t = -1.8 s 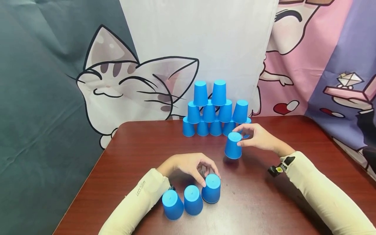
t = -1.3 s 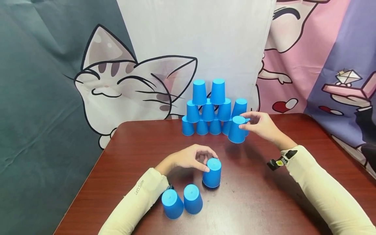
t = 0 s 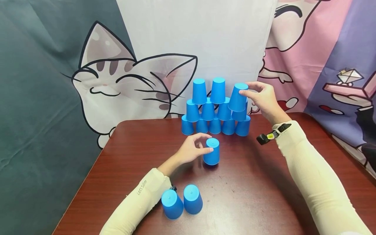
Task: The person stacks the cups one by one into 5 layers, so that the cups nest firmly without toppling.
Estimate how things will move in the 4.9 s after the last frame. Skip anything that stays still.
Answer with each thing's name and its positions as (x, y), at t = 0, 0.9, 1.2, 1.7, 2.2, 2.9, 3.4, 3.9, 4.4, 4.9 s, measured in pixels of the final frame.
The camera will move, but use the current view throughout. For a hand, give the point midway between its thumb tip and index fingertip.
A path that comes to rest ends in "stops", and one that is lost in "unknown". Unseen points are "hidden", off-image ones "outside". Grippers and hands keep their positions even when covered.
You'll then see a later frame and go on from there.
blue plastic cup: (212, 151) (209, 153) (209, 152) (207, 146) (204, 138) (203, 120) (202, 104) (209, 86) (209, 73) (211, 68)
left hand: (212, 143) (209, 145) (209, 144) (206, 137) (203, 128) (202, 109) (201, 91) (209, 73) (207, 59) (208, 54)
right hand: (243, 86) (240, 80) (242, 81) (245, 96) (238, 116) (228, 150) (224, 154) (224, 156) stops

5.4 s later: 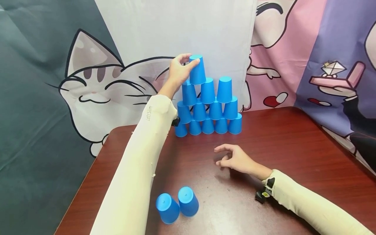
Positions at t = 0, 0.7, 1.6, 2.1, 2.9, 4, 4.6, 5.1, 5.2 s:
blue plastic cup: (188, 201) (188, 201) (188, 201) (188, 201) (188, 201) (188, 201) (190, 201) (195, 197) (196, 195)
blue plastic cup: (167, 208) (167, 208) (167, 208) (167, 208) (167, 208) (167, 208) (171, 206) (176, 199) (178, 194)
left hand: (194, 56) (190, 61) (179, 89) (179, 104) (181, 143) (165, 201) (171, 202) (175, 194) (177, 190)
right hand: (216, 157) (216, 158) (214, 159) (212, 160) (201, 170) (191, 190) (190, 197) (193, 195) (194, 192)

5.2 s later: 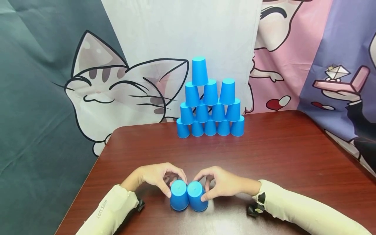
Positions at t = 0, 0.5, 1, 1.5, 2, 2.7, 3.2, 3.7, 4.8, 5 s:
blue plastic cup: (197, 196) (202, 184) (206, 171) (210, 158) (217, 138) (226, 99) (224, 79) (221, 66) (217, 70) (217, 70)
blue plastic cup: (179, 195) (185, 184) (187, 170) (189, 156) (190, 144) (192, 146) (192, 147) (192, 147) (207, 128) (208, 116)
left hand: (179, 191) (184, 178) (186, 165) (186, 149) (187, 139) (189, 140) (189, 140) (190, 140) (205, 119) (206, 107)
right hand: (196, 193) (202, 179) (206, 166) (210, 152) (220, 131) (230, 89) (229, 68) (225, 55) (221, 59) (222, 61)

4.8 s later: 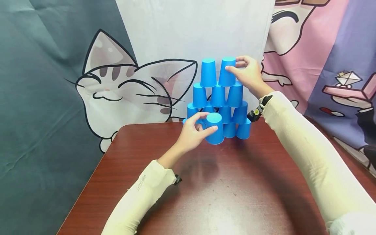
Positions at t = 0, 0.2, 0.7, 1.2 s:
blue plastic cup: (214, 129) (216, 117) (221, 89) (220, 57)
left hand: (213, 120) (214, 108) (220, 76) (219, 44)
right hand: (231, 61) (232, 63) (241, 68) (253, 75)

